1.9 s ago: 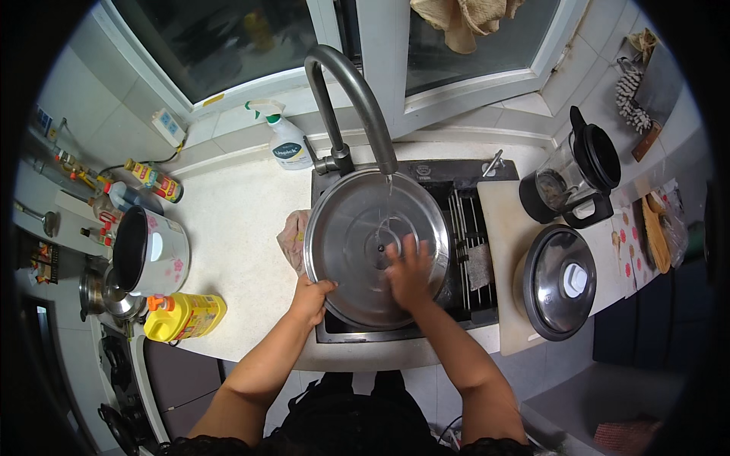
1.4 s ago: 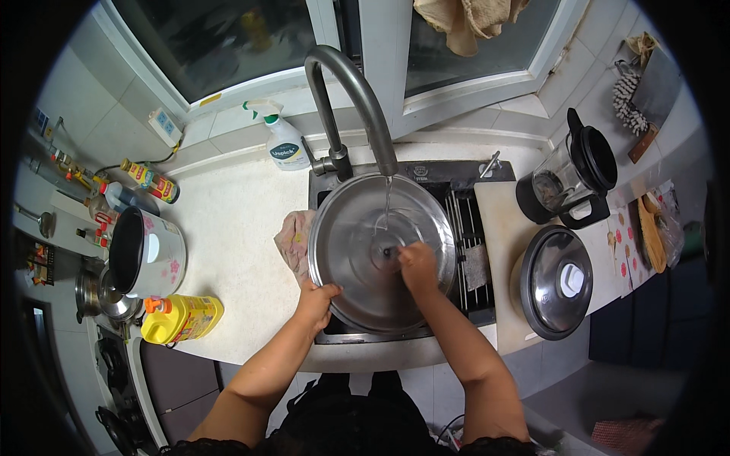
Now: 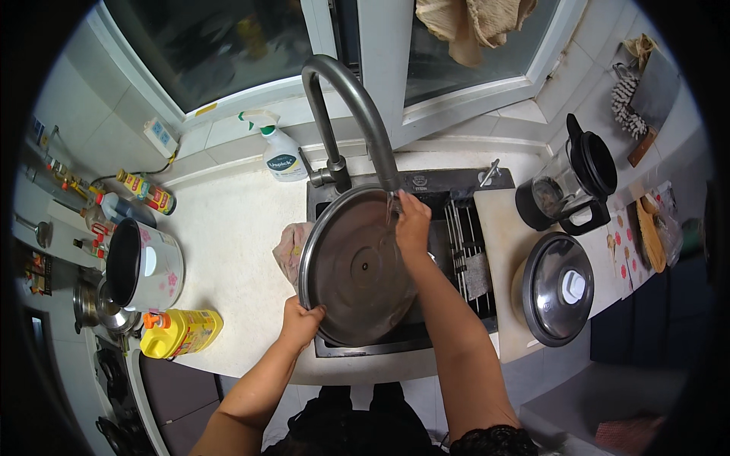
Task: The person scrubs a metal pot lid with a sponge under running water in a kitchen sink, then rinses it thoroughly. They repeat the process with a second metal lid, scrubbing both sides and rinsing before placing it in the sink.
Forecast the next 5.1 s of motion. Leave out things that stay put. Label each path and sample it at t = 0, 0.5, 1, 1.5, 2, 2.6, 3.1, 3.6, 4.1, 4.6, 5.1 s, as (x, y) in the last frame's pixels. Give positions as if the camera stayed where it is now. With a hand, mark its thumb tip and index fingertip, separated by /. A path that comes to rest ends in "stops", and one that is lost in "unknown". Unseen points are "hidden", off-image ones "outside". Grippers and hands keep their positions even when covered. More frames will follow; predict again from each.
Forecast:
large round metal pot lid: (363, 267) (371, 264) (392, 255) (401, 264) (395, 262) (381, 269) (359, 262) (357, 243) (379, 258) (380, 267) (364, 258)
small gray scouring sponge: (396, 203) (390, 215) (382, 229) (372, 249) (397, 221) (404, 206) (428, 245) (430, 259) (441, 213) (431, 225) (421, 236)
left hand: (322, 309)/(328, 298) (326, 297)/(329, 298) (348, 272)/(347, 268) (356, 270)/(356, 268) (357, 266)/(355, 264) (333, 282)/(336, 281) (306, 287)/(309, 275) (311, 292)/(309, 282) (326, 256)/(323, 256) (332, 271)/(330, 281) (314, 280)/(313, 279)
right hand: (400, 212)/(400, 194) (364, 219)/(343, 202) (362, 255)/(349, 237) (388, 238)/(379, 228) (403, 222)/(394, 212) (415, 207)/(407, 195) (422, 247)/(425, 239) (417, 256)/(422, 249) (431, 220)/(433, 196) (375, 219)/(364, 187) (412, 234)/(435, 219)

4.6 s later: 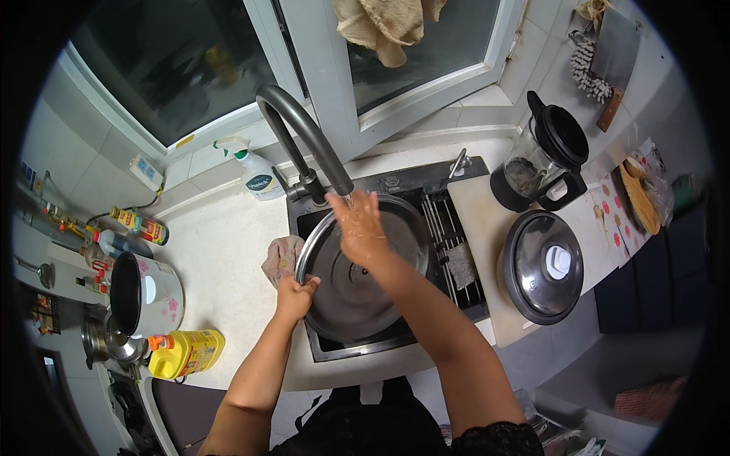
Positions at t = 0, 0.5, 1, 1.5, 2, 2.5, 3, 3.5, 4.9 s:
large round metal pot lid: (362, 269) (346, 262) (335, 252) (344, 243) (362, 255) (350, 268) (339, 267) (354, 260) (366, 283)
small gray scouring sponge: (407, 222) (400, 234) (403, 263) (413, 203) (409, 213) (406, 222) (403, 230) (377, 197) (406, 220)
left hand: (316, 278)/(316, 288) (300, 289)/(300, 288) (297, 294)/(295, 287) (292, 266)/(294, 259) (324, 288)/(325, 284) (312, 310)/(313, 303) (305, 320)/(301, 305) (315, 290)/(316, 289) (333, 326)/(332, 317)
right hand: (349, 224)/(333, 195) (391, 234)/(412, 216) (400, 260)/(410, 251) (410, 206)/(415, 189) (325, 229)/(341, 197) (370, 216)/(374, 186) (396, 231)/(404, 218) (375, 197)/(379, 176) (398, 224)/(411, 208)

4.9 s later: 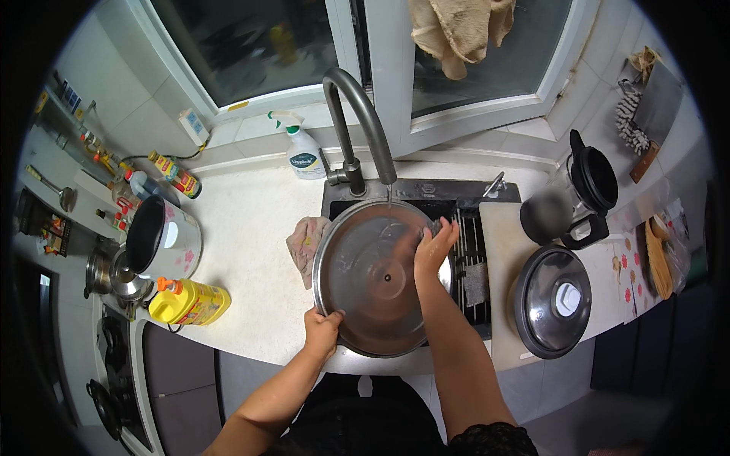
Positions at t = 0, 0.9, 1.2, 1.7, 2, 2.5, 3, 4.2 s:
large round metal pot lid: (383, 277) (380, 264) (387, 265) (393, 261) (393, 262) (393, 266) (390, 264) (372, 265)
small gray scouring sponge: (433, 228) (381, 204) (365, 233) (379, 234) (388, 225) (375, 250) (408, 218) (398, 228)
left hand: (342, 310)/(343, 301) (345, 290)/(343, 292) (349, 284)/(347, 287) (363, 263)/(362, 260) (368, 258)/(368, 254) (366, 258)/(366, 255) (365, 255)/(363, 254) (348, 259)/(355, 252)
right hand: (426, 230)/(441, 218) (388, 199)/(379, 193) (372, 221)/(363, 217) (385, 226)/(381, 224) (391, 228)/(389, 225) (382, 242)/(380, 239) (414, 210)/(406, 200) (410, 223)/(407, 220)

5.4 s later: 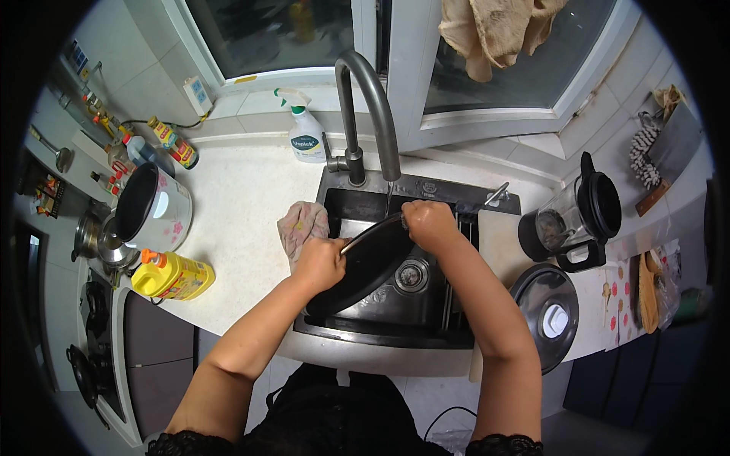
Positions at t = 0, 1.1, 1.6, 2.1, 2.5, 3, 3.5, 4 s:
large round metal pot lid: (363, 262) (365, 262) (362, 253) (363, 241) (395, 238) (399, 246) (383, 237) (399, 267)
small gray scouring sponge: (405, 222) (392, 211) (429, 233) (430, 257) (469, 252) (464, 259) (453, 245) hidden
left hand: (341, 254)/(347, 246) (330, 256)/(328, 260) (313, 254)/(308, 267) (309, 250)/(310, 248) (334, 245)/(337, 250) (331, 237)/(331, 241) (300, 224)/(317, 243) (329, 262)/(333, 259)
right hand: (412, 217)/(412, 217) (400, 207)/(400, 205) (435, 224)/(436, 218) (425, 249)/(420, 248) (461, 239)/(467, 237) (458, 245)/(467, 245) (443, 243)/(452, 237) (456, 262)/(466, 256)

